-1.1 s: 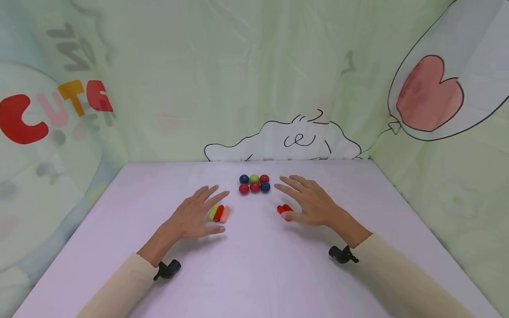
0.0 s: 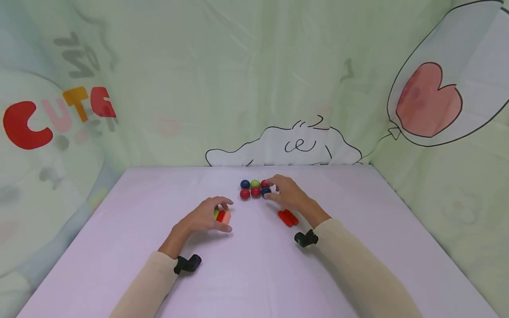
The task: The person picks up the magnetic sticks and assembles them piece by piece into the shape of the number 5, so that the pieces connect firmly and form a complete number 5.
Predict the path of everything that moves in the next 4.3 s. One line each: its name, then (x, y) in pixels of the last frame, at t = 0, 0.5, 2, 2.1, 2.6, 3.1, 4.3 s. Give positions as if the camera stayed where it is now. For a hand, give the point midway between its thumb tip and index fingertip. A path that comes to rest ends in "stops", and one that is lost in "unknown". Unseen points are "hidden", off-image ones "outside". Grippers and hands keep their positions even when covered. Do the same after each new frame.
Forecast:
blue magnetic ball: (266, 192) (266, 193) (267, 196) (267, 196) (267, 205) (265, 211) (266, 212)
right hand: (277, 189) (276, 192) (278, 197) (278, 198) (277, 205) (276, 211) (276, 213)

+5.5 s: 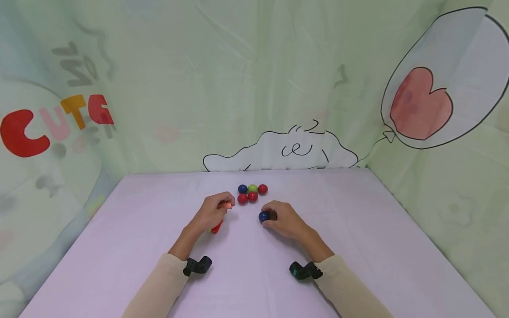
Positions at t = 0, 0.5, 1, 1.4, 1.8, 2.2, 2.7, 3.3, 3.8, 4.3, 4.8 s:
pink magnetic stick: (227, 206) (235, 205) (244, 210) (248, 214) (251, 217) stops
left hand: (243, 205) (252, 204) (261, 211) (265, 216) (267, 218) (266, 219) (262, 216) (257, 206) (255, 199) stops

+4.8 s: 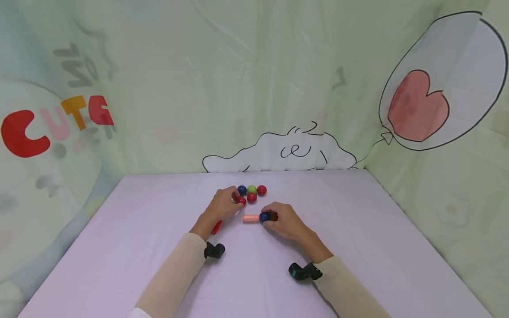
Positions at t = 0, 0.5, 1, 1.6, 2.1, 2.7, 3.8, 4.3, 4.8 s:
red magnetic ball: (241, 201) (240, 205) (238, 208) (238, 216) stops
red magnetic stick: (216, 228) (216, 228) (216, 228) (216, 228) (216, 228) (216, 228) (217, 226) (220, 225) (231, 226)
left hand: (253, 201) (254, 203) (251, 207) (251, 213) (253, 217) (251, 220) (232, 227) (234, 226) (245, 227)

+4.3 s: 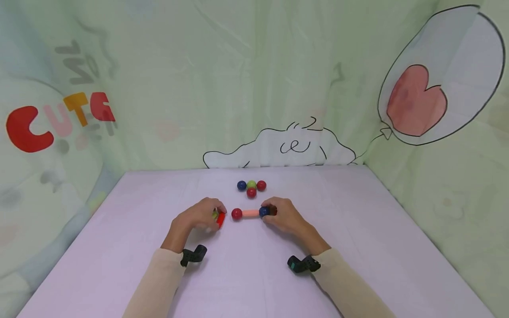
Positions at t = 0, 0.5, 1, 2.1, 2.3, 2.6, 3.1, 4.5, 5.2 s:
red magnetic stick: (220, 220) (231, 220) (232, 220) (236, 225) stops
left hand: (234, 221) (244, 221) (248, 222) (251, 226) (252, 226) (252, 225) (252, 213) stops
right hand: (274, 212) (273, 212) (274, 212) (273, 212) (273, 212) (273, 210) (271, 204) (260, 197) (262, 196)

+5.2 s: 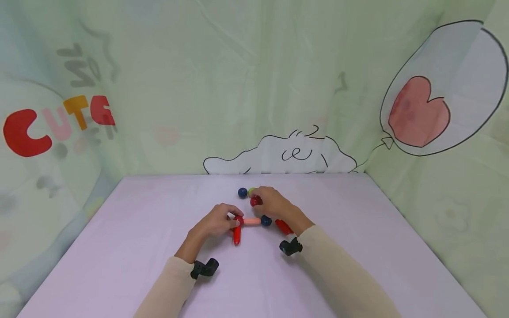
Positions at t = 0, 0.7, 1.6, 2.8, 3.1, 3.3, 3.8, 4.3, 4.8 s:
red magnetic ball: (255, 201) (253, 214) (237, 247) stops
red magnetic stick: (282, 228) (282, 228) (282, 228) hidden hidden hidden (278, 225) (274, 232) (255, 246)
right hand: (263, 203) (262, 217) (247, 250) (268, 223) (280, 218) (287, 218) (290, 225) (284, 234) (264, 248)

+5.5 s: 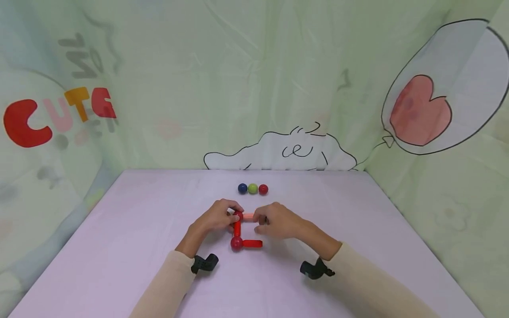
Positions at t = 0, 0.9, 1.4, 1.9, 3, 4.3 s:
red magnetic ball: (263, 189) (263, 189) (263, 190) (268, 191) (271, 201) (267, 234)
right hand: (266, 227) (274, 190) (273, 192) (276, 193) (277, 202) (275, 236)

